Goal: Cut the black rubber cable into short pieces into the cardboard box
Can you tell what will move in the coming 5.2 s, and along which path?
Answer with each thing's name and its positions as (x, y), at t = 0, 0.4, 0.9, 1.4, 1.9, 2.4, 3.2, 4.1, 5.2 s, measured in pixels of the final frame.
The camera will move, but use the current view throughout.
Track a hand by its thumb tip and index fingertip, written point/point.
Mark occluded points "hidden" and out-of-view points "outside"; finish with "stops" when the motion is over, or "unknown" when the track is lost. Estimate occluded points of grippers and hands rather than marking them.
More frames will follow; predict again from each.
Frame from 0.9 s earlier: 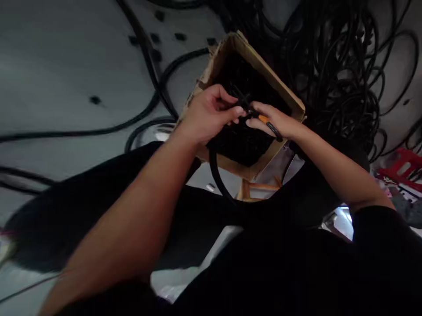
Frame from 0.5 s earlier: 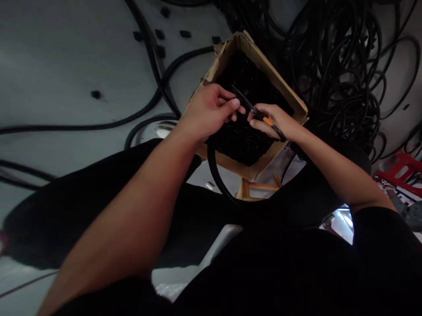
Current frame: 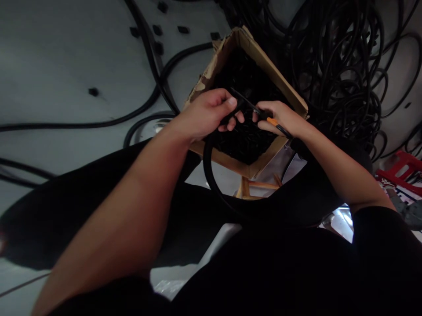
black scissors with orange-wrapped handle: (258, 111) (265, 112) (260, 115) (259, 115) (258, 123) stops
long black rubber cable: (208, 163) (222, 155) (218, 164) (216, 166) (220, 172) (219, 172) (220, 172) (219, 173) (221, 167)
left hand: (248, 96)/(234, 108) (237, 101)/(236, 108) (253, 106)/(237, 106) (240, 103)/(237, 108) (250, 112)/(236, 115) (245, 124)/(237, 116) (249, 116)/(236, 117) (243, 123)/(238, 123) (236, 120)/(235, 113)
right hand: (254, 127)/(255, 122) (253, 122)/(253, 117) (246, 125)/(253, 121) (248, 126)/(254, 123) (247, 133)/(250, 128) (244, 135)/(253, 133) (240, 136)/(248, 133) (244, 138)/(245, 132) (238, 137)/(247, 129)

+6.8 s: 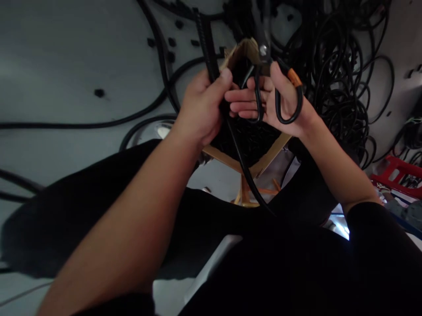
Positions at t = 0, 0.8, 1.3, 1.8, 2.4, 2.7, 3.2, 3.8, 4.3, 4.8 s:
black scissors with orange-wrapped handle: (266, 63) (272, 49) (269, 38) (273, 42) (255, 70) (262, 87) (264, 99) (265, 115) (266, 117) (262, 122)
long black rubber cable: (233, 133) hidden hidden (229, 127) (222, 143) (217, 150) (207, 160) (201, 168) (200, 171) (207, 172)
right hand: (246, 50)/(249, 92) (251, 42)/(249, 77) (232, 22)/(247, 69) (251, 26)/(244, 65) (230, 77)/(246, 85) (237, 95)/(254, 97) (243, 109)/(272, 117) (249, 125)/(274, 126) (255, 128)/(274, 127) (245, 129)/(264, 125)

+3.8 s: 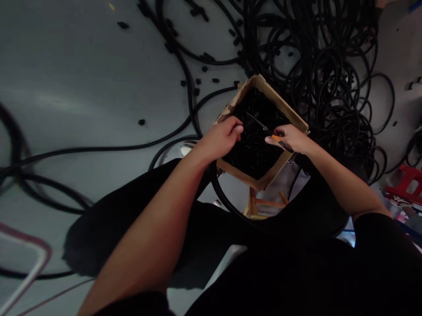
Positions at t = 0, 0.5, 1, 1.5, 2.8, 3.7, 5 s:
black scissors with orange-wrapped handle: (270, 133) (270, 135) (268, 138) (271, 142) hidden (268, 135) (276, 133)
long black rubber cable: (215, 181) (214, 184) (220, 185) (217, 188) (233, 182) (228, 184) (227, 181)
left hand: (247, 128)/(240, 133) (246, 130)/(240, 135) (254, 132)/(252, 135) (259, 136)/(252, 145) (250, 122)/(253, 123) (258, 128)/(253, 129) (254, 132)/(255, 130)
right hand: (256, 142)/(278, 141) (261, 144)/(278, 143) (253, 145)/(269, 141) (257, 151)/(270, 142) unknown

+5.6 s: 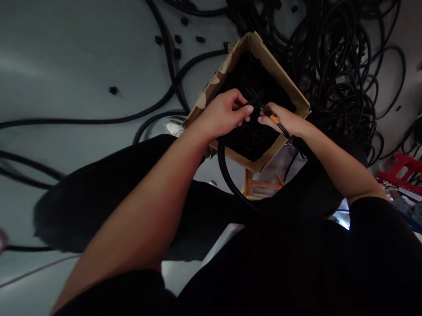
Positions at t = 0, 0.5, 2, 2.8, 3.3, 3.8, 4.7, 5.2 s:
black scissors with orange-wrapped handle: (267, 111) (268, 110) (277, 111) (270, 114) (269, 109) (273, 112) (276, 103) (261, 106)
long black rubber cable: (222, 162) hidden (217, 161) (224, 164) (222, 162) (217, 162) (236, 157) (261, 152)
right hand: (251, 121)/(263, 118) (256, 122)/(269, 117) (264, 124)/(279, 117) (257, 126)/(264, 120) (253, 119)/(270, 115) (259, 124)/(275, 116) (254, 117)/(269, 114) (227, 125)/(249, 118)

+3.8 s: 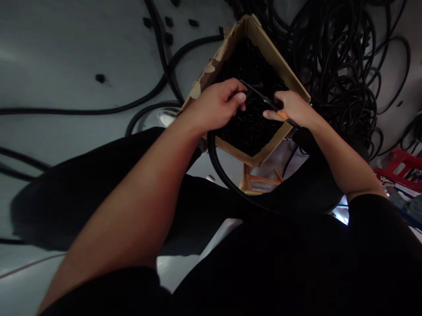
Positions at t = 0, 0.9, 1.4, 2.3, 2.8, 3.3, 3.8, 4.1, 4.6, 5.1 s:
black scissors with orange-wrapped handle: (272, 105) (275, 95) (260, 97) (279, 97) (276, 100) (273, 104) (273, 113) (273, 108) stops
long black rubber cable: (213, 156) (233, 152) (259, 147) (242, 148) (243, 152) (231, 155) (222, 157) (220, 154) (231, 149) (229, 155)
left hand: (249, 97)/(245, 101) (258, 106)/(252, 103) (262, 92)/(237, 84) (258, 88)/(251, 94) (267, 97)/(254, 101) (258, 91)/(254, 103) (259, 103)/(252, 114) (249, 94)/(248, 105) (249, 93)/(242, 92) (262, 96)/(247, 98)
right hand: (257, 118)/(274, 109) (251, 109)/(268, 107) (223, 118)/(247, 111) (262, 116)/(272, 102) (262, 118)/(273, 106) (259, 116)/(272, 108) (263, 125)/(271, 116) (261, 118)/(274, 114) (258, 120)/(267, 114) unknown

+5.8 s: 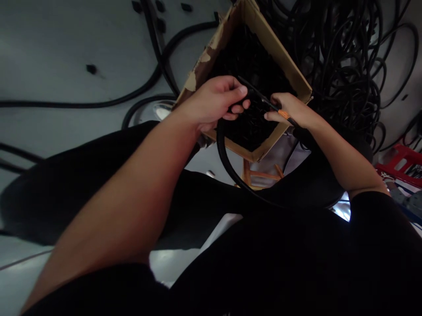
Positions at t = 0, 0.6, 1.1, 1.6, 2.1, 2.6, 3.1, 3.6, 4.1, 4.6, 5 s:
black scissors with orange-wrapped handle: (272, 105) (276, 91) (255, 133) (267, 167) (292, 152) (275, 133) (272, 127) (276, 133) (279, 135) (278, 134) (275, 131)
long black rubber cable: (222, 149) (240, 131) (229, 149) (249, 149) (234, 169) (230, 176) (225, 172) (224, 175) (219, 178) (233, 170) (232, 174)
left hand: (255, 93)/(242, 97) (247, 65)/(225, 58) (233, 80)/(218, 36) (241, 64)/(238, 83) (268, 105)/(263, 111) (268, 125)/(250, 122) (265, 117)/(246, 117) (266, 129)/(249, 128) (265, 130)/(250, 137) (262, 122)/(251, 114) (273, 123)/(251, 120)
right hand: (261, 119)/(273, 111) (255, 109)/(261, 104) (241, 150)/(246, 138) (244, 173)/(255, 173) (268, 166)/(275, 151) (256, 143)/(265, 137) (254, 135)/(273, 134) (259, 142)/(275, 135) (261, 147)/(278, 137) (259, 147)/(271, 137) (251, 141)/(267, 134)

